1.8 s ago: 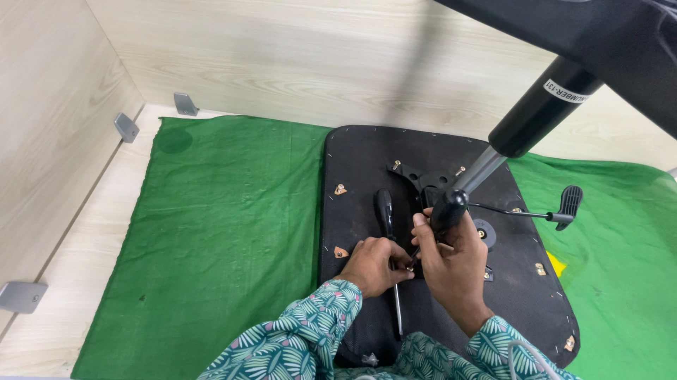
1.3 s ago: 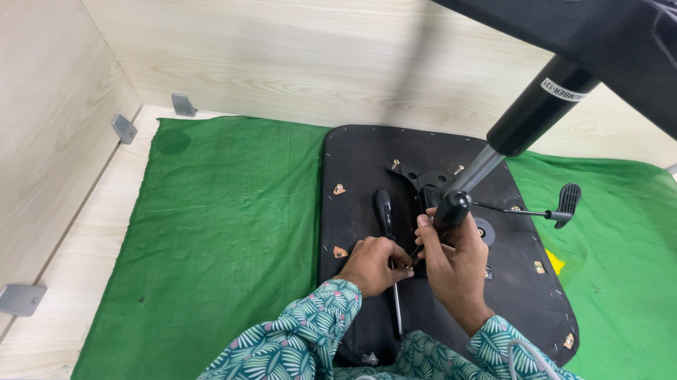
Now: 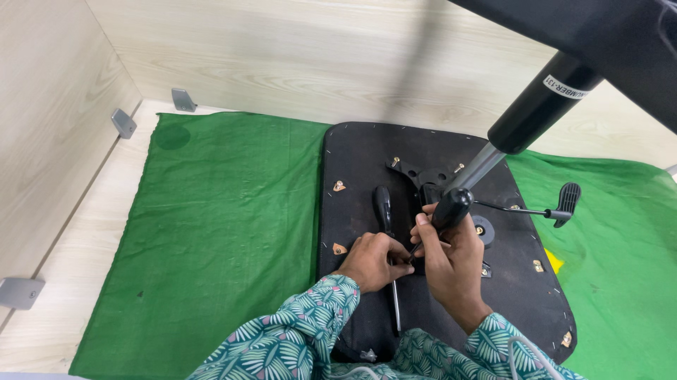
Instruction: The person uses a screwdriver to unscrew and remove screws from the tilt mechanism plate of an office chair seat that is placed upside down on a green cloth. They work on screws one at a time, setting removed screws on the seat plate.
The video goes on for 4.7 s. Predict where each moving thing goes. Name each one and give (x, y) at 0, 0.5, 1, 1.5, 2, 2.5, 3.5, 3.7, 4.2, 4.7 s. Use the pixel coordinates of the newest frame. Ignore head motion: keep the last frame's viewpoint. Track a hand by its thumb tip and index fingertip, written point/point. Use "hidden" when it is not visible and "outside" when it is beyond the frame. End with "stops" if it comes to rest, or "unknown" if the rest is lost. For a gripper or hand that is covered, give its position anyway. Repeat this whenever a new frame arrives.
black-handled screwdriver: (445, 216) (446, 217) (441, 216) (445, 222) (448, 230) (447, 232) (447, 238) (458, 233) (454, 236) (448, 235)
right hand: (422, 220)/(425, 212) (426, 223)/(424, 211) (421, 225)/(422, 212) (424, 229)/(425, 223) (428, 234)/(428, 228) (429, 240)/(428, 226) (430, 246)/(428, 229) (442, 241)/(442, 222) (438, 242)/(437, 226) (430, 244)/(429, 231)

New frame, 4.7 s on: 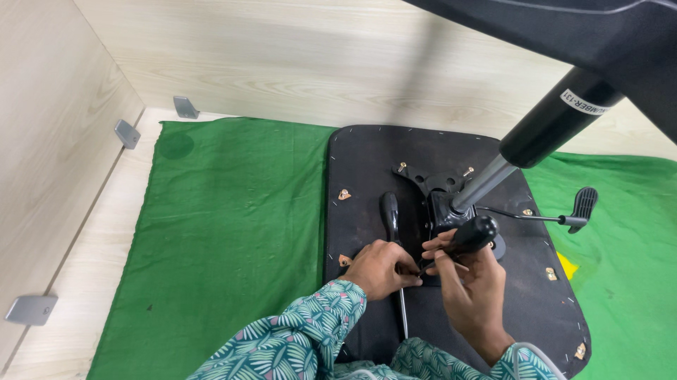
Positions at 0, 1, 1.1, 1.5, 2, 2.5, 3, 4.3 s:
black-handled screwdriver: (461, 243) (453, 238) (458, 241) (464, 248) (468, 227) (405, 155) (383, 147) (376, 147)
small black socket bit: hidden hidden hidden hidden (407, 264) (340, 190) stops
left hand: (418, 284)/(415, 274) (417, 285)/(413, 274) (417, 285)/(414, 274) (418, 284)/(413, 275) (420, 280)/(415, 266) (355, 196)/(348, 179) (354, 191)/(350, 187) (355, 190)/(351, 188)
right hand: (442, 252)/(441, 239) (430, 249)/(432, 236) (434, 252)/(434, 237) (431, 249)/(435, 239) (429, 228)/(447, 221) (378, 150)/(388, 148) (358, 148)/(368, 150) (361, 154)/(361, 142)

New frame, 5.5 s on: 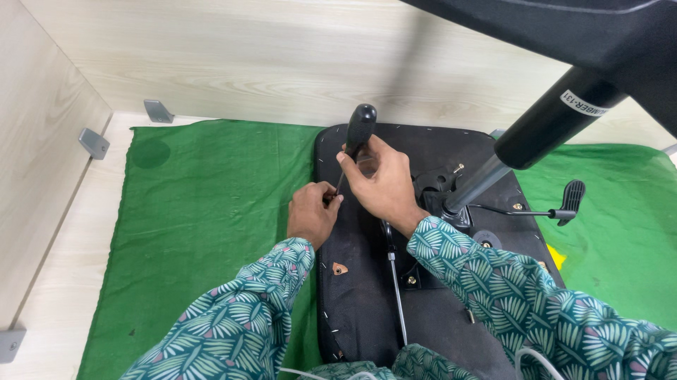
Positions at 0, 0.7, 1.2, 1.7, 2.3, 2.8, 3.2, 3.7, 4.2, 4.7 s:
black-handled screwdriver: (354, 140) (356, 141) (354, 149) (349, 148) (343, 140) (360, 134) (387, 154) (398, 216) (411, 184) (372, 163)
small black socket bit: (329, 197) (328, 198) (329, 198) (329, 198) (330, 198) (330, 199) (323, 207) (323, 264) (332, 221) (331, 202)
left hand: (341, 197)/(333, 197) (340, 197)/(333, 196) (340, 197)/(333, 195) (340, 198)/(333, 195) (341, 200)/(333, 197) (340, 199)/(333, 199) (330, 213)/(324, 184) (327, 274)/(332, 253) (341, 219)/(333, 195) (339, 199)/(336, 195)
right hand: (342, 158)/(348, 149) (342, 162)/(347, 143) (333, 163)/(349, 148) (329, 162)/(349, 157) (337, 162)/(342, 155) (342, 152)/(361, 152) (370, 167)/(375, 157) (381, 228)/(382, 212) (390, 193)/(397, 179) (356, 175)/(368, 159)

